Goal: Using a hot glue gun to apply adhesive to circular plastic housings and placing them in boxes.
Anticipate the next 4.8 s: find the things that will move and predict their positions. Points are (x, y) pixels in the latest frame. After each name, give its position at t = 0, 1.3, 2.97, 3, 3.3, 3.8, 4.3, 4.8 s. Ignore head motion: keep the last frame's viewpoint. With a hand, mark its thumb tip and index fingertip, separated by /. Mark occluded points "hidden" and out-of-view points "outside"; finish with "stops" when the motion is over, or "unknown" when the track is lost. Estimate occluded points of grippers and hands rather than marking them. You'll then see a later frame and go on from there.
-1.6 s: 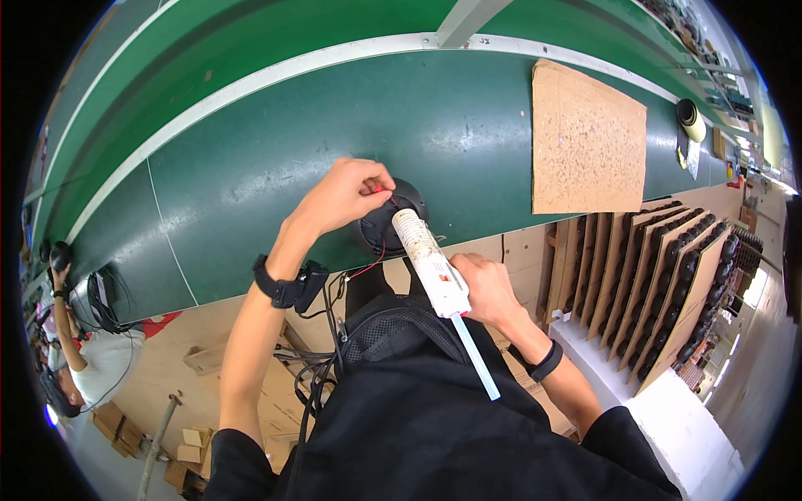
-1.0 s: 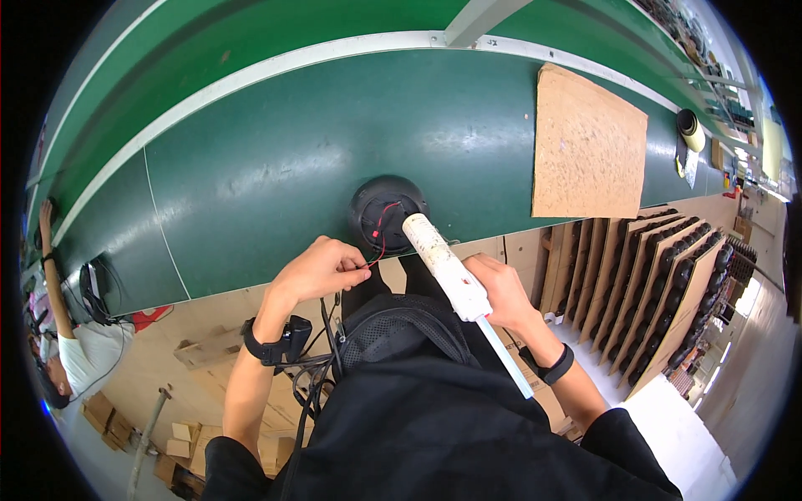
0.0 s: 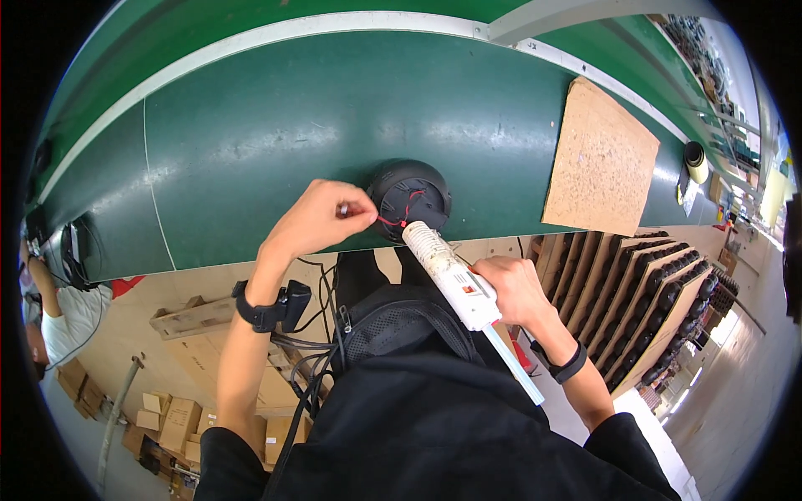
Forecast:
white hot glue gun: (454, 278) (560, 183) hidden hidden hidden hidden hidden (586, 165)
round black plastic housing with red wires: (410, 200) (355, 198) (630, 375) (628, 372) (648, 373) (652, 366) stops
left hand: (370, 218)/(368, 215) (344, 243)/(325, 160) (632, 356)/(639, 349) (640, 353)/(645, 346) (666, 298)/(671, 296) stops
right hand: (471, 296)/(483, 283) (546, 201)/(555, 193) (619, 376)/(616, 355) (620, 377)/(617, 358) (644, 380)/(641, 369) (650, 372)/(641, 363) (648, 360)/(645, 359) (628, 350)/(638, 342)

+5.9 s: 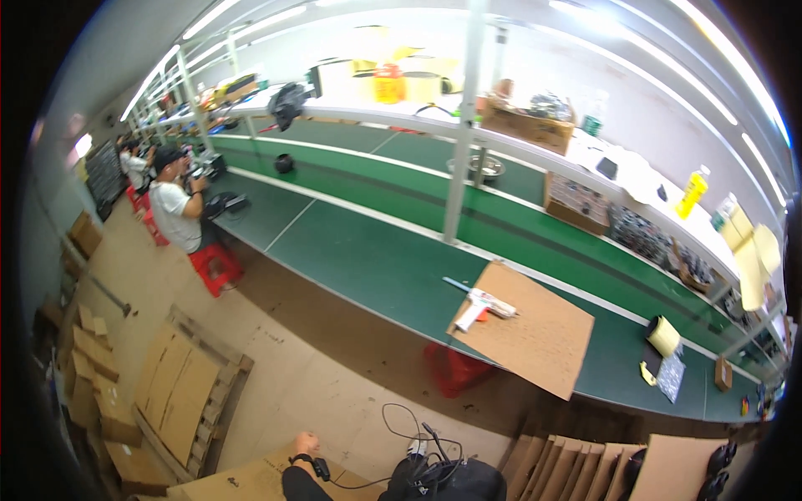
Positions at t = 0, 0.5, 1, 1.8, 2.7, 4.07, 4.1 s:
left hand: (315, 437)/(318, 441) (353, 451)/(352, 448) (298, 349)/(291, 340) unknown
right hand: outside/(535, 500) (513, 443)/(518, 456) (485, 387)/(488, 395) (484, 373)/(487, 378) (487, 369)/(490, 375) (499, 377)/(504, 383) (500, 378)/(505, 383)

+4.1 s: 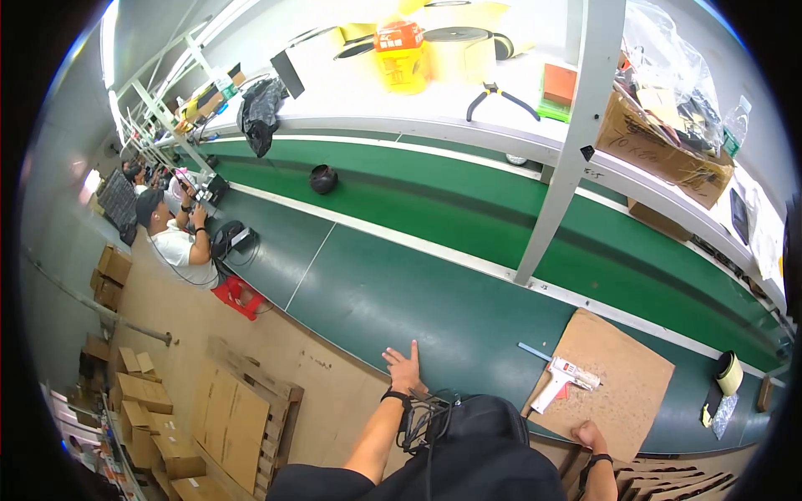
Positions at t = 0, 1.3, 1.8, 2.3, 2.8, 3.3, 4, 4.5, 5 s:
white hot glue gun: (566, 374) (566, 374) (571, 376) (585, 395) (590, 395) (601, 387) (578, 404) (520, 401) (518, 398)
round black plastic housing with red wires: (323, 179) (323, 179) (323, 179) (342, 175) (357, 201) (525, 349) (529, 361) (526, 352) (524, 354)
right hand: (573, 434)/(577, 440) (559, 410)/(563, 411) (544, 403)/(575, 395) (571, 413)/(580, 413) (570, 417)/(575, 415) (580, 411)/(579, 405) (553, 435)/(559, 431) (503, 439)/(515, 426) (502, 434)/(514, 424)

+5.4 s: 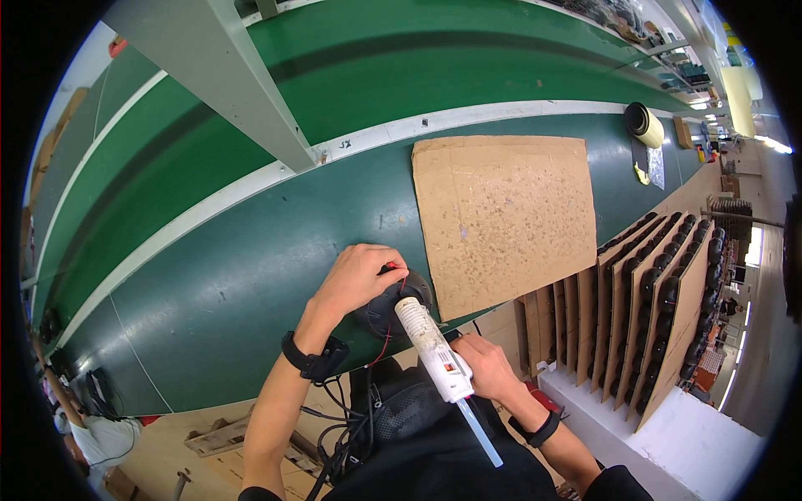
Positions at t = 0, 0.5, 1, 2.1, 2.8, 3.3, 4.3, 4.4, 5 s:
white hot glue gun: (436, 351) (440, 350) (444, 350) (440, 358) (444, 355) (453, 349) stops
left hand: (404, 273)/(400, 270) (386, 293)/(386, 287) (366, 314)/(352, 286) (382, 276)/(367, 293) (358, 323)/(344, 332) (360, 297)/(357, 288) (374, 288)/(373, 279) stops
right hand: (450, 369)/(451, 351) (455, 367)/(458, 353) (455, 371)/(459, 353) (463, 371)/(460, 354) (468, 371)/(467, 352) (473, 369)/(470, 345) (476, 370)/(474, 341) (475, 370)/(472, 342) (479, 373)/(478, 358)

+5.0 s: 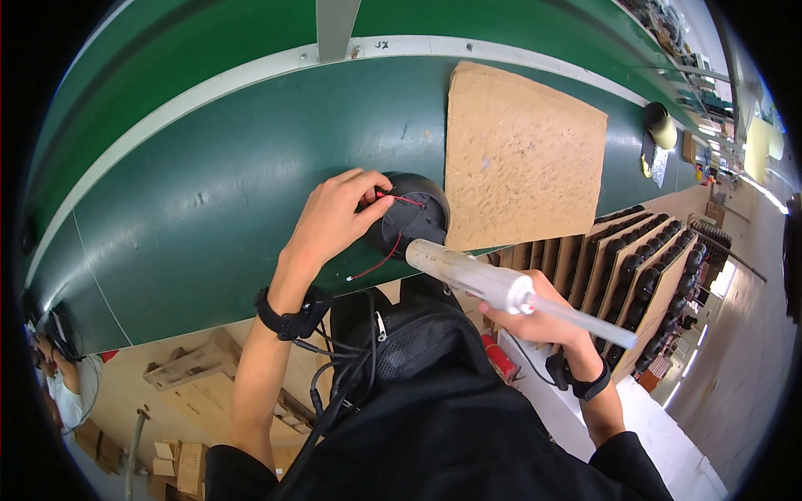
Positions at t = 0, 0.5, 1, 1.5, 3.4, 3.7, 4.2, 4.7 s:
white hot glue gun: (476, 277) (553, 177) (532, 162) stops
round black plastic housing with red wires: (409, 217) (414, 216) (382, 218) hidden hidden hidden hidden hidden
left hand: (387, 201)/(385, 189) (396, 263)/(394, 172) (354, 263)/(335, 181) (496, 301)/(522, 247) (467, 291)/(456, 282) (340, 305)/(330, 293) (314, 228)/(287, 227) (319, 241)/(289, 239)
right hand: (491, 314)/(489, 298) (536, 200)/(555, 185) (515, 275)/(517, 260) (479, 358)/(476, 354) (494, 373)/(489, 368) (517, 347)/(510, 350) (543, 366)/(536, 366) (569, 267)/(571, 265)

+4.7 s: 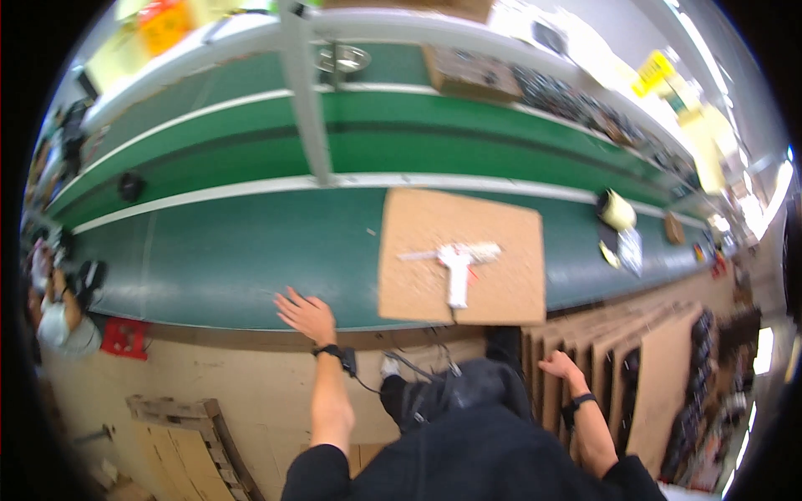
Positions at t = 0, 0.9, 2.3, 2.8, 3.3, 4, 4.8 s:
right hand: (539, 365)/(545, 366) (512, 321)/(513, 317) (518, 321)/(521, 318) (518, 320)/(521, 317) (517, 315)/(521, 313) (514, 322)/(518, 318) (515, 324)/(517, 321)

